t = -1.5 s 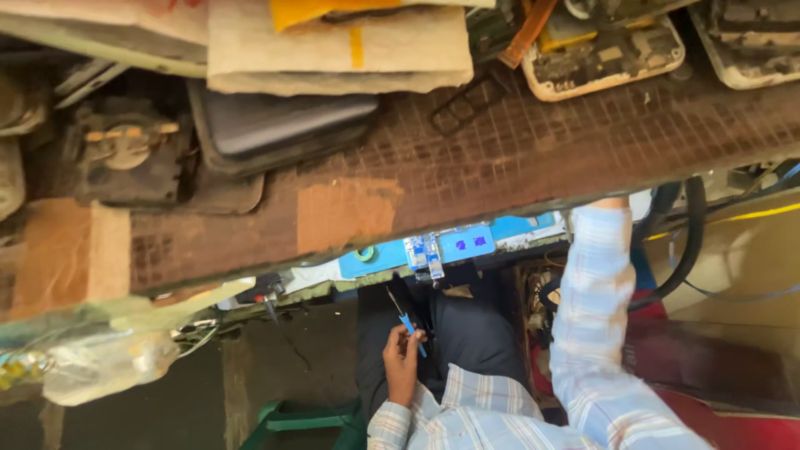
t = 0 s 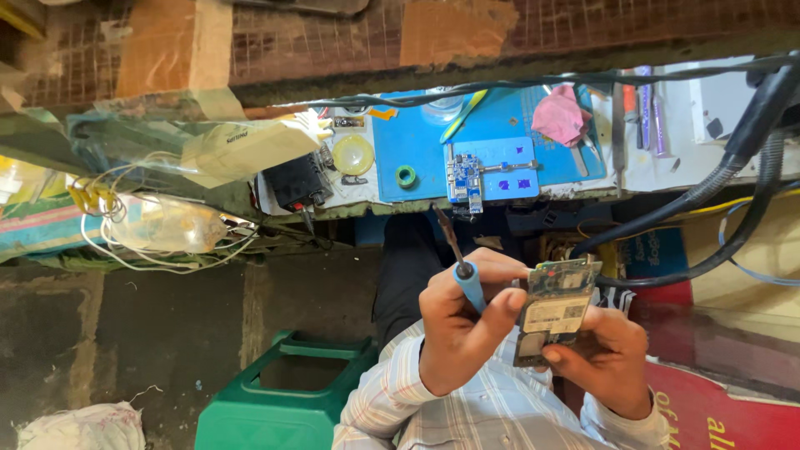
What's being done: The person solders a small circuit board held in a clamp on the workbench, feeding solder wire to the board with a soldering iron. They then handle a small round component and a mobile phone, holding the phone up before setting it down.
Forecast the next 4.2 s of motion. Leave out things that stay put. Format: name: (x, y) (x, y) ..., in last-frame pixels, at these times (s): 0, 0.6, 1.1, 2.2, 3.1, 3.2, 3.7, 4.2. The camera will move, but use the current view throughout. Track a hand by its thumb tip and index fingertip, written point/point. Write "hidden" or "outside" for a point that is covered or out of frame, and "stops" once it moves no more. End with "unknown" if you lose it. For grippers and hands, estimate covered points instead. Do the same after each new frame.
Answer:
blue-handled screwdriver: (464, 269) (413, 209) (421, 206) (490, 238) (479, 238) (477, 237) (423, 266) (381, 306)
keypad phone circuit board: (555, 311) (512, 260) (512, 257) (559, 268) (553, 263) (551, 263) (486, 271) (427, 305)
left hand: (518, 294)/(522, 279) (460, 236)/(471, 223) (466, 234)/(476, 218) (535, 283)/(532, 261) (533, 292)/(524, 270) (531, 291)/(522, 269) (470, 297)/(461, 289) (418, 322)/(412, 315)
right hand: (549, 351)/(550, 326) (542, 337)/(544, 300) (540, 329)/(540, 293) (576, 309)/(528, 313) (557, 328)/(523, 322) (554, 326)/(518, 322) (478, 326)/(462, 317) (445, 338)/(450, 334)

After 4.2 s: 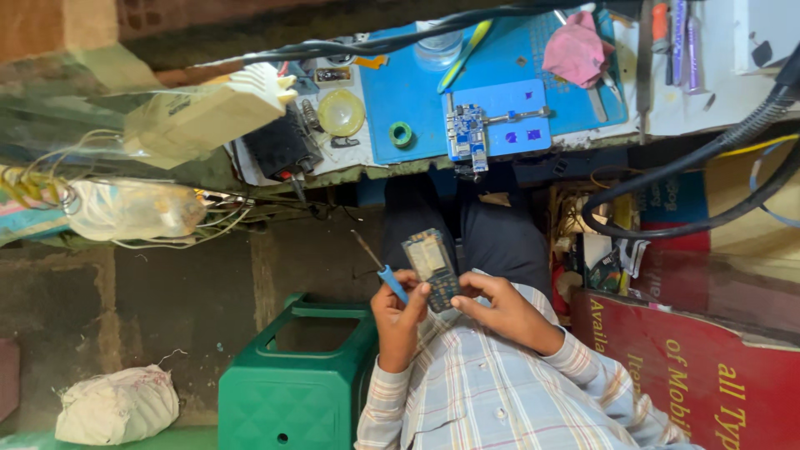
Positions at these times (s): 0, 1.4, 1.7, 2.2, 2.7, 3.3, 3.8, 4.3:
blue-handled screwdriver: (385, 273) (400, 226) (394, 217) (401, 216) (426, 237) (420, 221) (419, 228) (410, 228)
left hand: (425, 287)/(418, 280) (418, 241)/(426, 233) (413, 232)/(420, 223) (420, 231)/(426, 221) (440, 251)/(443, 241) (443, 223)/(440, 206) (441, 234)/(440, 219) (433, 234)/(431, 220)
right hand: (453, 302)/(458, 297) outside outside outside outside outside outside (643, 31)/(654, 20)

